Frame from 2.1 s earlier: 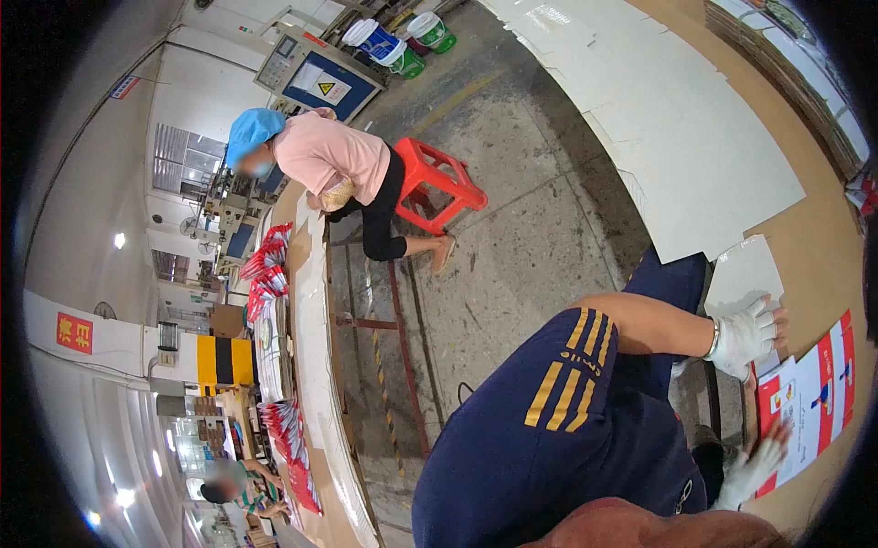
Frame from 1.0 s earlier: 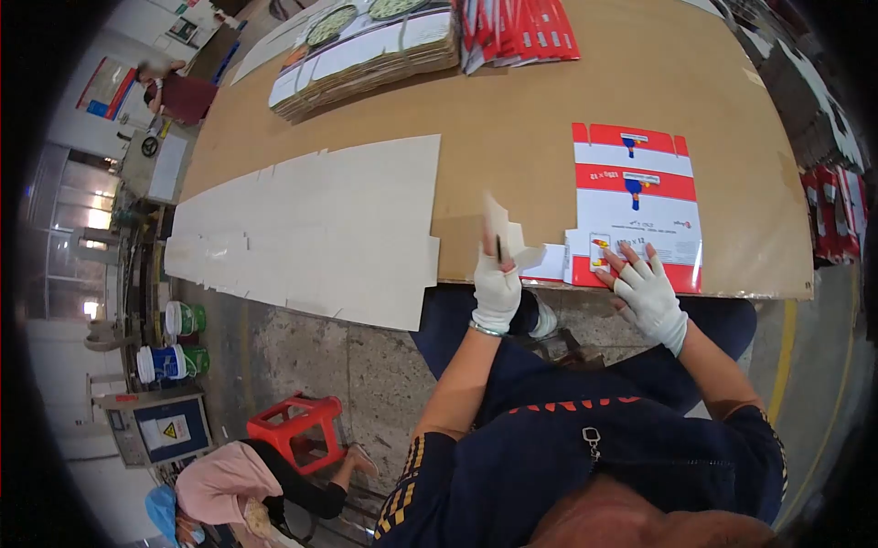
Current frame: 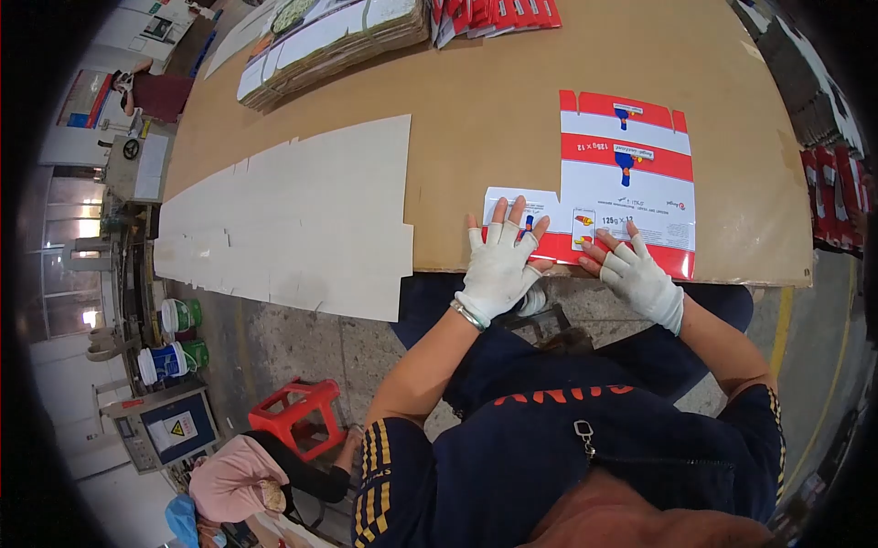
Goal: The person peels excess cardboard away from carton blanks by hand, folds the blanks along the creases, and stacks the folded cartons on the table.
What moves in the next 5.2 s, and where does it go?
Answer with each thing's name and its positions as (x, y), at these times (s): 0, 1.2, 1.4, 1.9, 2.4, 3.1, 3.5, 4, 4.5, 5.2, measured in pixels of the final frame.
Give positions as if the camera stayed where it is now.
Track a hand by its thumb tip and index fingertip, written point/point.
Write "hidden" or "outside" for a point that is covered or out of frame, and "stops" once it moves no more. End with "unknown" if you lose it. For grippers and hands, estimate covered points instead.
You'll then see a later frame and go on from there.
red and white carton blank: (620, 195) (596, 6) outside (554, 2) stops
red and white carton blank: (364, 212) (364, 212) (366, 201) (478, 186) (585, 209) (604, 189) (616, 180) (712, 215) (606, 186) (635, 180)
left hand: (544, 264)/(544, 219) (409, 302)/(371, 270) (381, 305)/(368, 277) (452, 318)/(426, 263) (472, 270)/(483, 249) (529, 279)/(546, 262) (567, 263)/(561, 225) (617, 315)/(629, 258) (525, 324)/(533, 273) (518, 261)/(509, 225)
right hand: (610, 278)/(583, 256) (648, 33)/(649, 33) (561, 5)/(565, 3) (575, 238)/(561, 234) (686, 273)/(682, 272) (665, 298)/(673, 272) (675, 282)/(722, 266) (664, 284)/(663, 279) (663, 264)/(658, 235) (663, 270)/(654, 227)

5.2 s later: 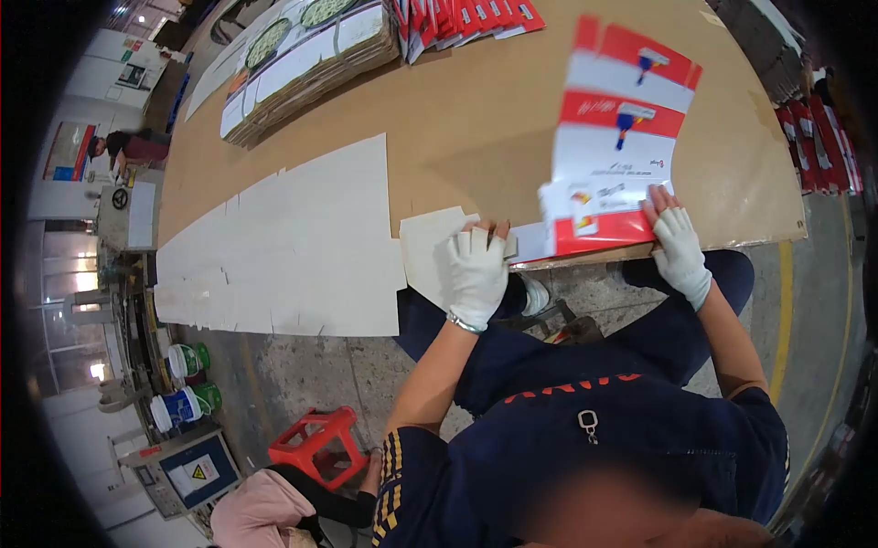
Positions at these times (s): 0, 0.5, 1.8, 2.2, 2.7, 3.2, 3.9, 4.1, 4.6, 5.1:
red and white carton blank: (613, 162) (604, 185) (614, 179) (612, 180) (653, 197) (602, 24) (536, 3) stops
red and white carton blank: (343, 233) (343, 233) (343, 233) (343, 233) (343, 233) (343, 233) (456, 213) (501, 217) (598, 207) (607, 207)
left hand: (513, 258)/(500, 224) (460, 286)/(426, 243) (532, 255)/(537, 216) (541, 249)/(533, 205) (595, 257)/(573, 210) (403, 320)/(357, 290) (517, 319)/(506, 310) (558, 334)/(552, 313) (479, 284)/(497, 254) (549, 273)/(558, 257)
right hand: (656, 245)/(640, 203) (605, 286)/(591, 241) (609, 265)/(585, 246) (612, 263)/(589, 246) (632, 309)/(625, 291) (669, 45)/(665, 42) (540, 297)/(516, 279) (570, 309)/(560, 298) (690, 265)/(681, 257) (680, 266)/(690, 244)

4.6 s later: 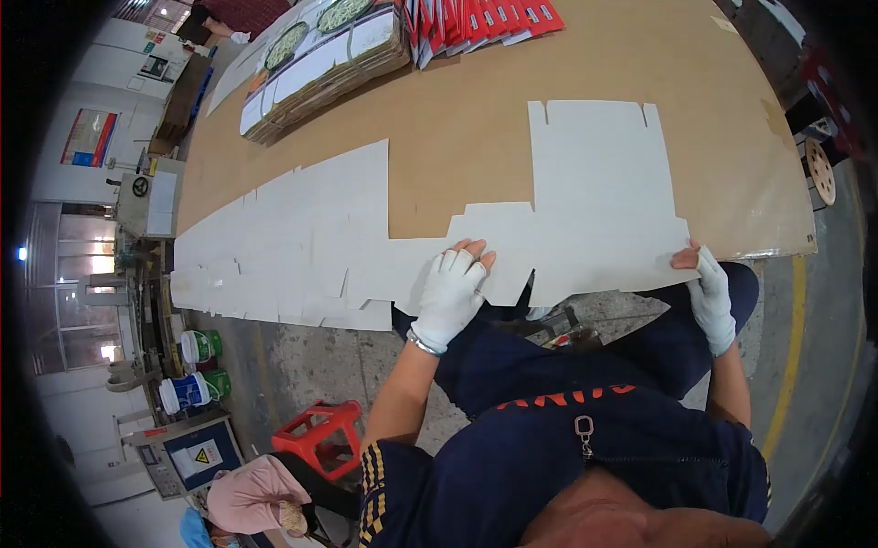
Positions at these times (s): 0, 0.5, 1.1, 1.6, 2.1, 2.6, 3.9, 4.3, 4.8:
red and white carton blank: (597, 212) (606, 213) (658, 214) (656, 168) (581, 161) (580, 172) (596, 182) (593, 184) (584, 194)
left hand: (475, 284)/(493, 256) (544, 276)/(554, 261) (617, 291)/(625, 235) (601, 309)/(597, 243) (475, 277)/(479, 264) (519, 262)/(487, 214) (510, 265)/(513, 222) (517, 258)/(522, 221) (528, 263)/(521, 226)
right hand: (688, 274)/(678, 265) (679, 275)/(689, 252) (621, 297)/(616, 291) (658, 235)/(661, 204) (656, 227)/(639, 194) (608, 263)/(584, 228) (590, 258)/(557, 238) (588, 265)/(560, 246) (599, 265)/(565, 245)

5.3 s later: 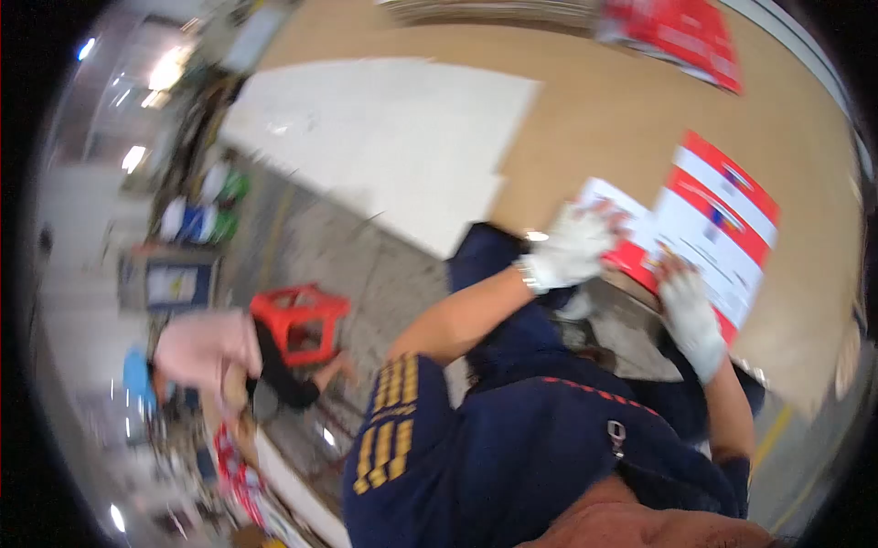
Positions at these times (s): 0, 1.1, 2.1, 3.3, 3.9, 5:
red and white carton blank: (702, 244) (708, 244) (742, 62) (739, 70) stops
red and white carton blank: (453, 153) (453, 153) (453, 153) (691, 272) (702, 245) (696, 232)
left hand: (611, 268)/(623, 234) (636, 244)/(637, 187) (456, 241)/(437, 192) (586, 255)/(596, 236) (653, 294)/(672, 259) (567, 272)/(593, 260)
right hand: (666, 302)/(659, 271) (661, 311)/(657, 278) (759, 84)/(759, 86) (724, 363)/(733, 343) (729, 356)/(767, 364) (727, 325)/(737, 296)

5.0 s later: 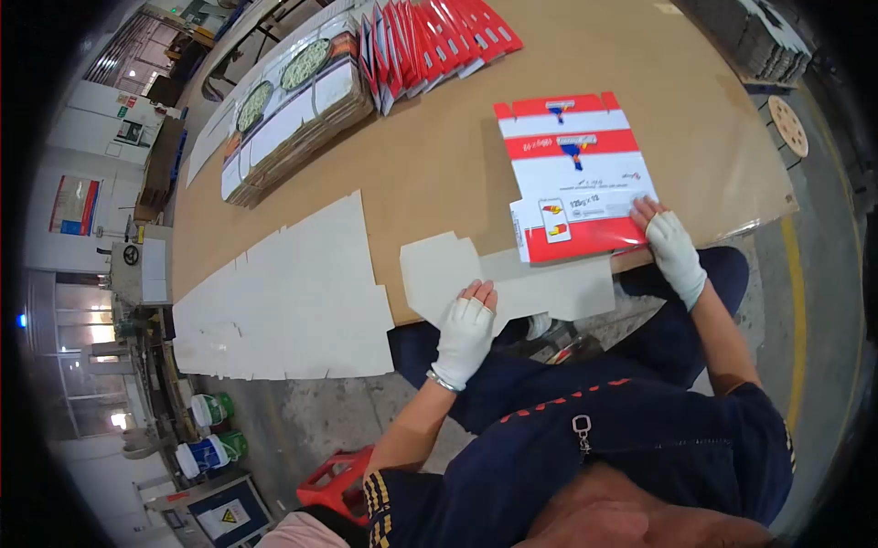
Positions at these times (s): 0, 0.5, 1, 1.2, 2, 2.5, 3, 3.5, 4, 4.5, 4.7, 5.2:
red and white carton blank: (576, 185) (599, 148) (579, 194) (577, 192) (576, 195) (575, 198) (621, 198) (563, 15) (503, 21) stops
red and white carton blank: (329, 288) (329, 288) (329, 288) (329, 288) (329, 288) (329, 288) (329, 288) (329, 288) (339, 259) (543, 217) (587, 206) (582, 199)
left hand: (486, 315)/(495, 291) (500, 272)/(489, 239) (450, 314)/(393, 282) (440, 283)/(396, 278) (519, 280)/(515, 238) (522, 275)/(503, 231) (574, 267)/(554, 233) (412, 348)/(368, 331) (421, 343)/(399, 314) (444, 327)/(452, 301) (478, 309)/(475, 296) (546, 269)/(543, 248)
right hand: (651, 234)/(637, 206) (649, 241)/(629, 205) (579, 293)/(559, 253) (577, 292)/(561, 255) (579, 277)/(554, 262) (585, 283)/(557, 267) (616, 308)/(611, 287) (609, 34)/(607, 31) (476, 168)/(462, 145) (632, 282)/(617, 275) (664, 276)/(658, 266) (653, 250)/(683, 199)

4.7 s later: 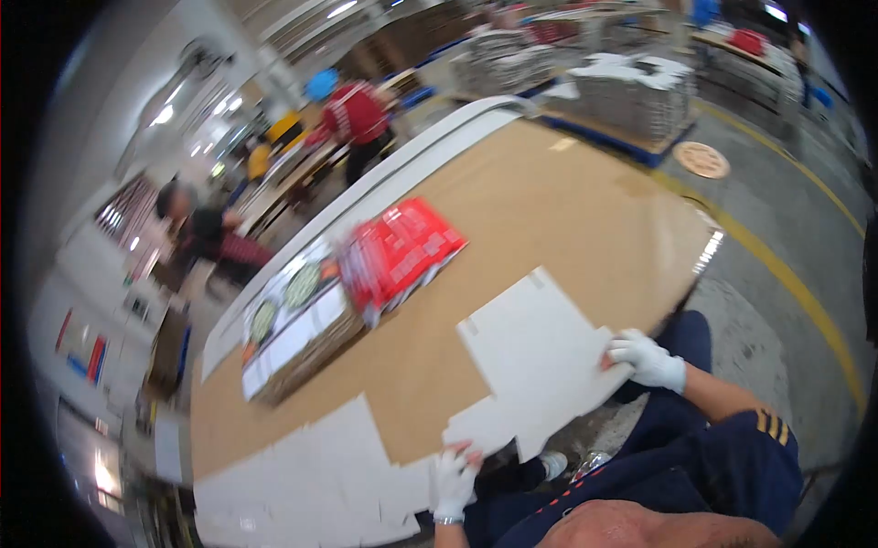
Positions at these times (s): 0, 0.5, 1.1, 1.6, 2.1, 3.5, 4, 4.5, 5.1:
red and white carton blank: (538, 356) (535, 353) (597, 325) (504, 343) (525, 319) (531, 351) (531, 352) (535, 354) (545, 289)
left hand: (479, 462)/(475, 454) (524, 416)/(517, 401) (594, 421)/(570, 379) (527, 472)/(501, 435) (478, 447)/(467, 435) (507, 441)/(491, 410) (507, 436)/(492, 408) (504, 412)/(477, 384) (465, 459)/(425, 436)
right hand: (615, 376)/(606, 372) (605, 362)/(609, 311) (600, 378)/(595, 375) (576, 355)/(551, 343) (586, 351)/(559, 334) (552, 411)/(524, 409) (554, 417)/(527, 412) (563, 422)/(532, 411) (626, 292)/(621, 282)

